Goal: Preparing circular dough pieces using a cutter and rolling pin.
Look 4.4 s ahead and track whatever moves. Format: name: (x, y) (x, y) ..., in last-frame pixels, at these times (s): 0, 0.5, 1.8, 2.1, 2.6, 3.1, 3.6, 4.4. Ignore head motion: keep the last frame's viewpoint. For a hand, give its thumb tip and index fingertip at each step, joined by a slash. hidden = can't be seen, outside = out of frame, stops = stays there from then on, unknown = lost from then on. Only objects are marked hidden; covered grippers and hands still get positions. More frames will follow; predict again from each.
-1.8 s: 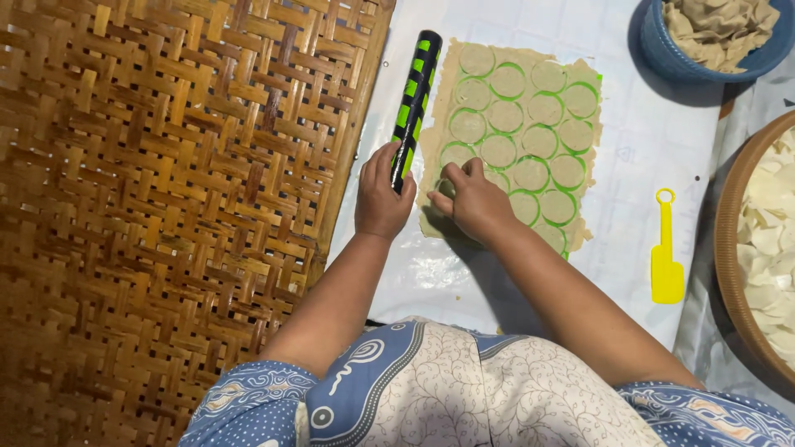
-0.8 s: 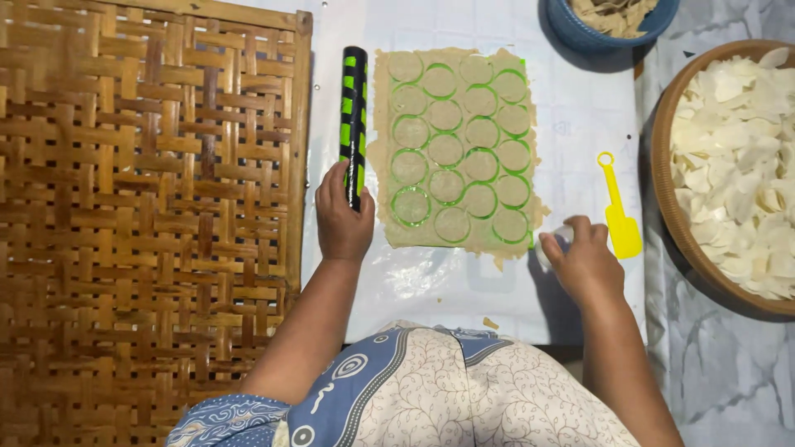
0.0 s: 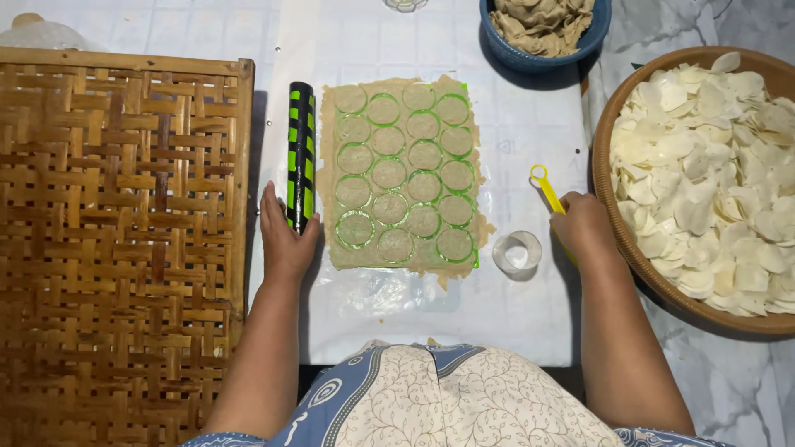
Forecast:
clear round cutter: (517, 255) (523, 241) (571, 197) stops
yellow spatula: (556, 209) (536, 252) (520, 227) (525, 221) (519, 195) (523, 169) (515, 162) (498, 134)
dough scrap clump: hidden (484, 225) (496, 206) (495, 207) (499, 169) (502, 149) (494, 145) (473, 123)
left hand: (318, 217)/(272, 184) (328, 228)/(289, 196) (393, 293)/(388, 259) (394, 295)/(389, 261) (393, 294)/(388, 260) (392, 293)/(388, 259) (390, 294)/(386, 260) (390, 295)/(381, 260)
right hand: (556, 217)/(563, 210) (535, 254)/(531, 254) (534, 261)/(529, 233) (540, 254)/(528, 226) (532, 218)/(526, 197) (539, 204)/(532, 176) (525, 196)/(521, 168) (497, 161)/(494, 145)

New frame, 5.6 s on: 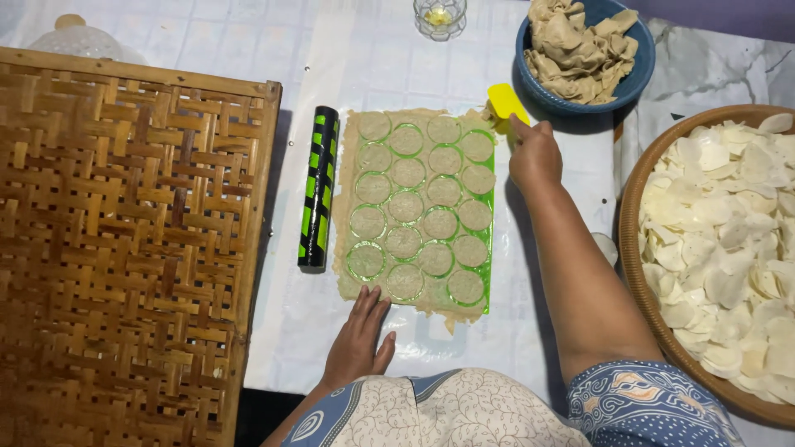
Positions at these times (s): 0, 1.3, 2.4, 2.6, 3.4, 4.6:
yellow spatula: (513, 110) (509, 121) (476, 89) (485, 106) (434, 100) (526, 234)
dough scrap clump: (492, 118) (480, 107) (440, 97) (440, 97) (413, 98) (422, 106)
right hand: (521, 143)/(512, 121) (520, 151)/(508, 133) (504, 111)/(483, 95) (499, 123)/(492, 112) (465, 120)/(446, 105) (541, 257)/(538, 241)

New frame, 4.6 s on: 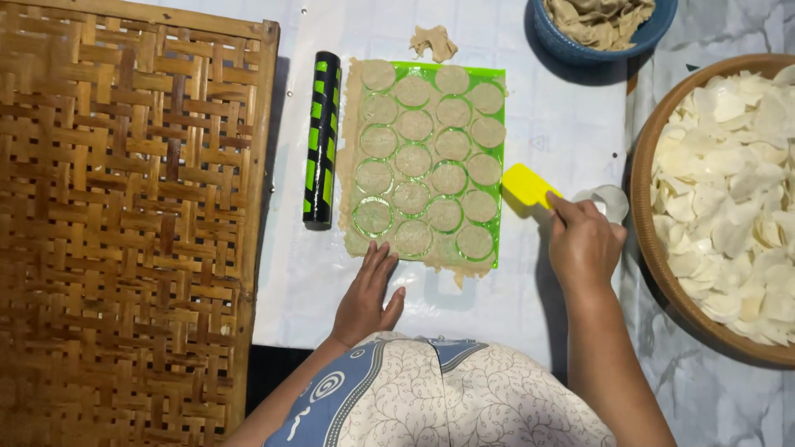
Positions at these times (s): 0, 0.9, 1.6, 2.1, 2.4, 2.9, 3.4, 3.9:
yellow spatula: (538, 192) (517, 240) (498, 231) (486, 247) (480, 256) (458, 223) (464, 234) (473, 242)
round dough piece: (479, 206) (480, 214) (466, 211) (437, 233) (432, 249) (377, 203) (248, 50) (270, 50)
left hand: (401, 288)/(396, 254) (400, 294)/(394, 259) (364, 259)/(380, 245) (402, 221)/(423, 220) (406, 227)/(429, 240) (379, 199)/(379, 194) (254, 62)/(253, 47) (261, 49)/(262, 43)
right hand: (552, 215)/(550, 200) (531, 260)/(522, 248) (514, 251)/(512, 233) (505, 263)/(497, 245) (501, 268)/(491, 250) (476, 242)/(472, 229) (485, 259)/(482, 243) (495, 269)/(491, 252)

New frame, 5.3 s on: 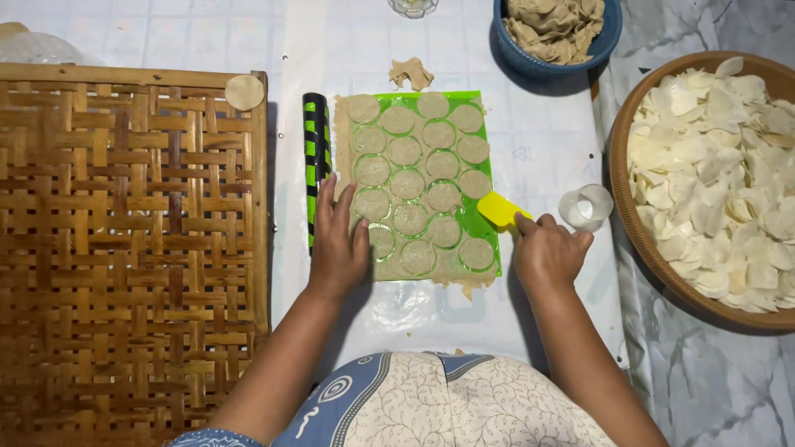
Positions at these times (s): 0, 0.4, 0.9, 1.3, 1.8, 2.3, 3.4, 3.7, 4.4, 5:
yellow spatula: (508, 214) (497, 201) (459, 225) (422, 226) (434, 233) (451, 233) (512, 230) (514, 239) (510, 250) (484, 247)
round dough piece: (475, 184) (476, 181) (422, 210) (363, 207) (262, 127) (245, 123) (232, 124) stops
round dough piece: (477, 253) (477, 253) (477, 253) (477, 253) (477, 253) (477, 253) (477, 253) (477, 253) (466, 243) (452, 240)
left hand: (366, 221)/(356, 184) (388, 254)/(379, 218) (390, 205)/(412, 212) (367, 206)/(366, 201) (250, 126)/(250, 122) (224, 122)/(226, 120) (235, 143)/(211, 118) (329, 219)/(323, 190) (385, 254)/(383, 226) (395, 250)/(407, 240)
right hand: (525, 231)/(517, 220) (513, 224)/(511, 209) (476, 241)/(469, 221) (442, 245)/(436, 232) (452, 252)/(449, 238) (468, 253)/(466, 240) (535, 249)/(523, 238) (542, 251)/(526, 245) (538, 266)/(523, 258) (505, 266)/(498, 251)

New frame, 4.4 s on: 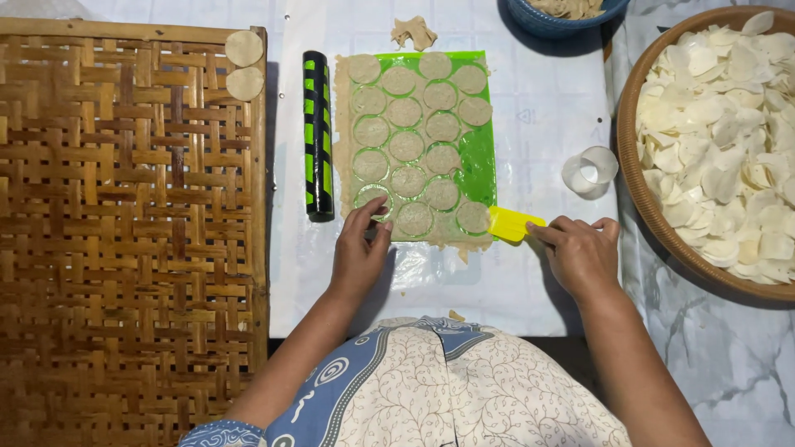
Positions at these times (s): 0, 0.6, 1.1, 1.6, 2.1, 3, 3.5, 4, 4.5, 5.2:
yellow spatula: (518, 226) (491, 222) (452, 230) (445, 212) (456, 216) (457, 213) (498, 157) (486, 143) (435, 168) (399, 189)
round dough piece: (473, 217) (460, 213) (415, 224) (248, 132) (226, 71) (202, 71) stops
round dough piece: (475, 110) (475, 110) (475, 110) (475, 110) (475, 110) (475, 110) (475, 110) (462, 121) (392, 157) (277, 160)
left hand: (389, 225)/(387, 197) (400, 222)/(412, 212) (398, 218)/(397, 206) (220, 124)/(208, 94) (189, 67)/(191, 31) (185, 108)/(154, 22) (298, 155)/(272, 102) (327, 198)/(300, 152) (354, 163)/(382, 171) (272, 157)/(272, 150)
right hand: (546, 243)/(531, 235) (512, 241)/(506, 226) (476, 246)/(461, 232) (468, 235)/(461, 219) (477, 240)/(471, 223) (477, 237)/(472, 220) (509, 177)/(505, 163) (499, 163)/(497, 152) (453, 188)/(444, 168) (423, 207)/(413, 193)

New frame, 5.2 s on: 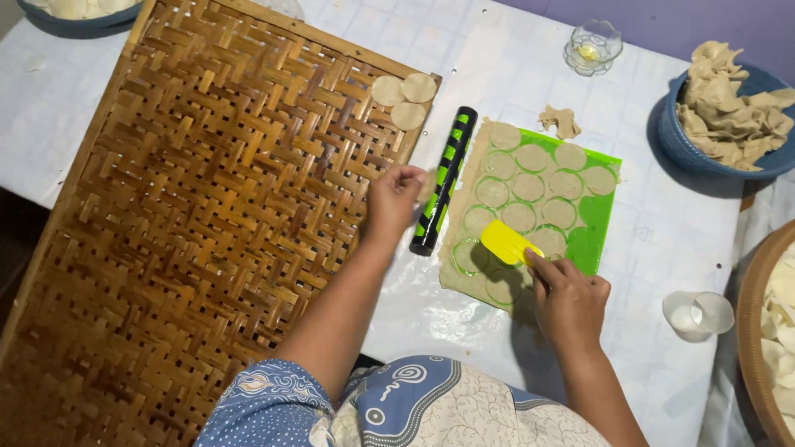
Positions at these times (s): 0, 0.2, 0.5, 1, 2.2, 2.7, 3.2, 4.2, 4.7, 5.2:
yellow spatula: (514, 248) (521, 253) (528, 258) (542, 266) (588, 313) (575, 321) (598, 336) (612, 241) (626, 235) (633, 207)
round dough piece: (426, 186) (377, 139) (380, 122) (372, 118) stops
dough scrap clump: (542, 327) (542, 327) (542, 327) (542, 327) (542, 327) (548, 307) (562, 322) (599, 230) stops
left hand: (420, 181)/(422, 176) (373, 137)/(374, 130) (374, 115)/(376, 115) (363, 108)/(367, 104) (469, 286)/(483, 275) (459, 288)/(475, 279) (461, 287)/(475, 280) (458, 286)/(472, 278) stops
right hand: (533, 274)/(527, 258) (540, 279)/(538, 262) (544, 286)/(543, 269) (558, 296)/(557, 278) (618, 332)/(602, 323) (596, 343)/(590, 325) (626, 356)/(613, 346) (624, 266)/(615, 260) (637, 258)/(638, 246) (649, 225)/(635, 217)

